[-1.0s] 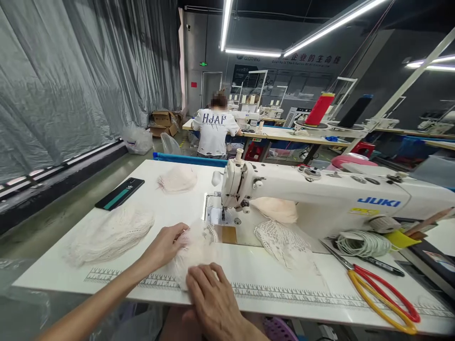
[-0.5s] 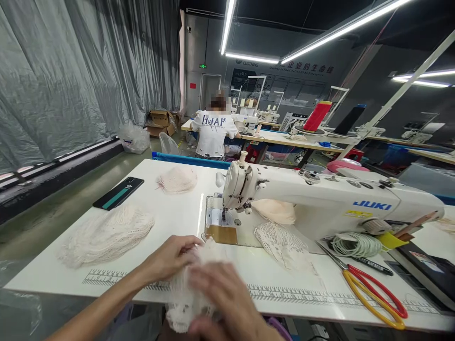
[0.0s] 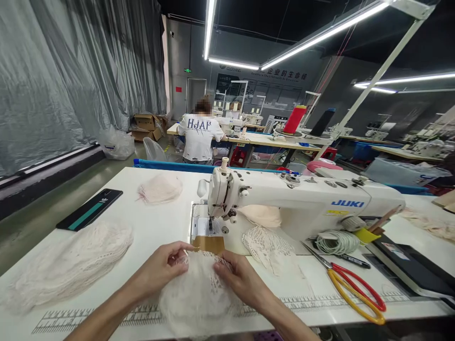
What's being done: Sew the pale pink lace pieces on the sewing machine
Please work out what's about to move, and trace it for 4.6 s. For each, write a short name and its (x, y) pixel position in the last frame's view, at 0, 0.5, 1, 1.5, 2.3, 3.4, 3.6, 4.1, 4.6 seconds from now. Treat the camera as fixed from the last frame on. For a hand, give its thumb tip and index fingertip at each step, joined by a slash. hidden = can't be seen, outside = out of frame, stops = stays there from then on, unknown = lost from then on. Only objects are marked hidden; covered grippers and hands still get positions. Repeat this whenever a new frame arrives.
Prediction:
pale pink lace piece: (198, 292) (206, 271) (216, 269) (218, 258) (213, 240) stops
left hand: (190, 267)/(194, 254) (208, 249)/(202, 251) (213, 260)/(218, 250) (215, 242)/(218, 245) (210, 220)/(212, 232) (215, 240)/(218, 247) (212, 242)/(216, 249) (211, 245)/(215, 250) (212, 248)/(214, 252)
right hand: (216, 263)/(221, 274) (212, 245)/(216, 254) (221, 245)/(226, 253) (225, 239)/(221, 238) (222, 231)/(219, 230) (226, 254)/(225, 259) (223, 256)/(223, 260) (225, 256)/(223, 264) (224, 256)/(223, 263)

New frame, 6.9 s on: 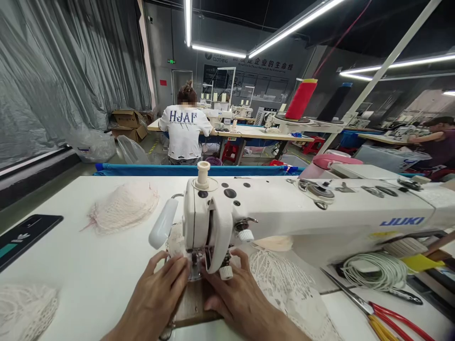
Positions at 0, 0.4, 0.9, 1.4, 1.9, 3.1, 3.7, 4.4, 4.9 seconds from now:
pale pink lace piece: (179, 246) (176, 253) outside outside outside outside (170, 335) stops
left hand: (182, 276)/(194, 271) (168, 273)/(179, 280) outside (176, 297)/(193, 273) (172, 282)/(183, 274) (173, 285)/(184, 275) (175, 282)/(187, 270) stops
right hand: (199, 302)/(202, 276) (192, 303)/(198, 272) outside (206, 338)/outside (206, 332)/(205, 338) unknown

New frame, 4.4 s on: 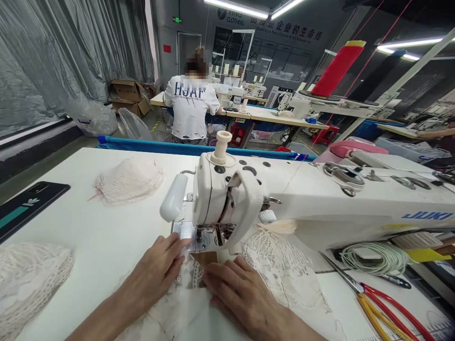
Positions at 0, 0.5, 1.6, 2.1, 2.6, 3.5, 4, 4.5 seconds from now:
pale pink lace piece: (178, 294) (179, 294) (179, 282) (180, 253) (156, 235) (157, 230) (166, 223) (176, 288)
left hand: (182, 252)/(192, 244) (183, 253)/(193, 241) (181, 258)/(197, 259) unknown
right hand: (212, 294)/(204, 280) (213, 287)/(207, 286) (202, 300)/(205, 288) (200, 289)/(201, 261) (200, 290)/(202, 260) (198, 294)/(201, 261) (197, 301)/(201, 262) outside/(176, 327)

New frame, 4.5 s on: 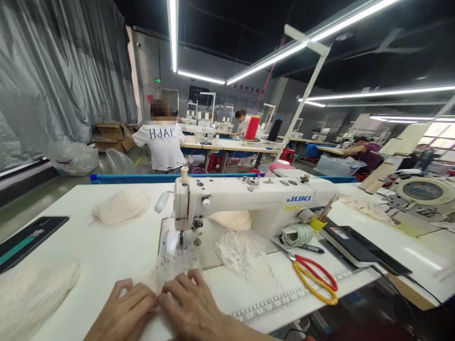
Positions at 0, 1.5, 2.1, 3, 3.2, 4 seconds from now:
pale pink lace piece: (167, 273) outside outside outside outside outside
left hand: (150, 309)/(152, 317) outside outside outside outside outside
right hand: (163, 314)/(168, 302) outside outside outside outside outside

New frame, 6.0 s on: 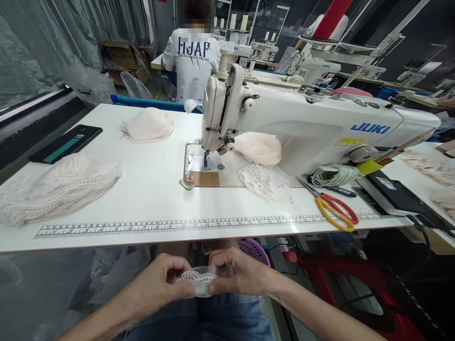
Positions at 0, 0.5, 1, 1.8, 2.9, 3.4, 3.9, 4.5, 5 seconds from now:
pale pink lace piece: (198, 281) (195, 287) (191, 289) (197, 320) (218, 193) (215, 195) (216, 194) (215, 183) (215, 168)
left hand: (199, 287)/(191, 290) (202, 295)/(195, 294) (197, 292)/(190, 293) (186, 321)/(175, 316) (200, 187)/(209, 195) (196, 194)/(199, 187) (201, 192)/(204, 186) (199, 182)/(211, 183) (198, 163)/(211, 164)
right hand: (205, 298)/(213, 289) (205, 314)/(209, 293) (201, 309)/(204, 293) outside/(224, 315) (211, 175)/(208, 172) (210, 169)/(210, 172) (206, 173)/(206, 174) (213, 182)/(215, 176) unknown

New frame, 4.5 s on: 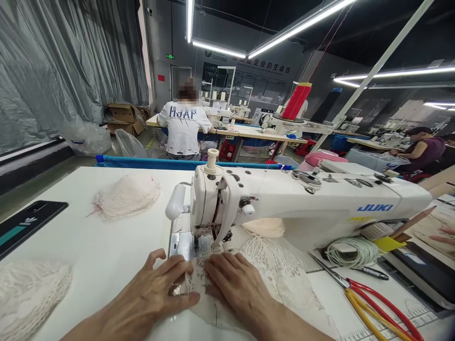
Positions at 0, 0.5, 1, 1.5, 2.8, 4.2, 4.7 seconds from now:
pale pink lace piece: (208, 289) (206, 256) (206, 258) (203, 247) (200, 243) hidden hidden
left hand: (184, 290)/(201, 293) (184, 248)/(200, 250) (184, 250)/(200, 251) (188, 255)/(196, 259) (170, 246)/(193, 239) unknown

